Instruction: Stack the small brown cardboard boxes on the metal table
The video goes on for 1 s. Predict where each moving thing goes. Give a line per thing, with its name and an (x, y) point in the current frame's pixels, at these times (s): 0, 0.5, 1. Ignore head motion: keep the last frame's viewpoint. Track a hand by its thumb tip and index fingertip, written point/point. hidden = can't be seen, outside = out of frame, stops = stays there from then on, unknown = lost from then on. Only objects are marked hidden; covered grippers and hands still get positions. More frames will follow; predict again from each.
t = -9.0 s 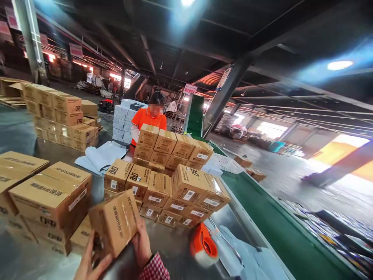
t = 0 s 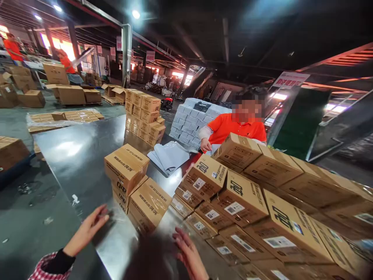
small brown cardboard box: (126, 166) (126, 167) (157, 174)
left hand: (109, 215)/(109, 207) (112, 170)/(114, 166) unknown
right hand: (178, 238)/(176, 231) (129, 189)/(149, 164) (182, 198)/(184, 179)

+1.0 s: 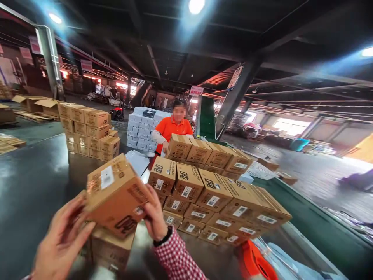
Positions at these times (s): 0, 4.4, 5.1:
small brown cardboard box: (117, 194) (169, 159) (169, 159)
small brown cardboard box: (112, 246) (192, 166) (197, 168)
small brown cardboard box: (79, 230) (79, 230) (87, 220)
right hand: (144, 207)/(143, 187) (194, 143)/(192, 144) (113, 222)/(109, 223)

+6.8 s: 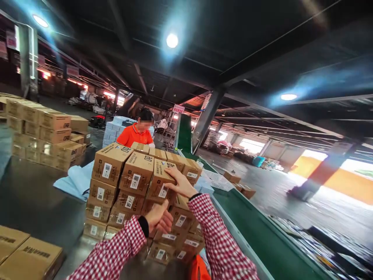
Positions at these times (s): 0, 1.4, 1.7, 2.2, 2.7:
small brown cardboard box: (32, 261) (46, 271) (57, 265) outside (239, 277)
left hand: (170, 195)/(172, 218) (13, 268)/(16, 267) (49, 256)/(56, 243) (118, 272)/outside outside/(188, 260)
right hand: (165, 183)/(164, 170) outside unknown

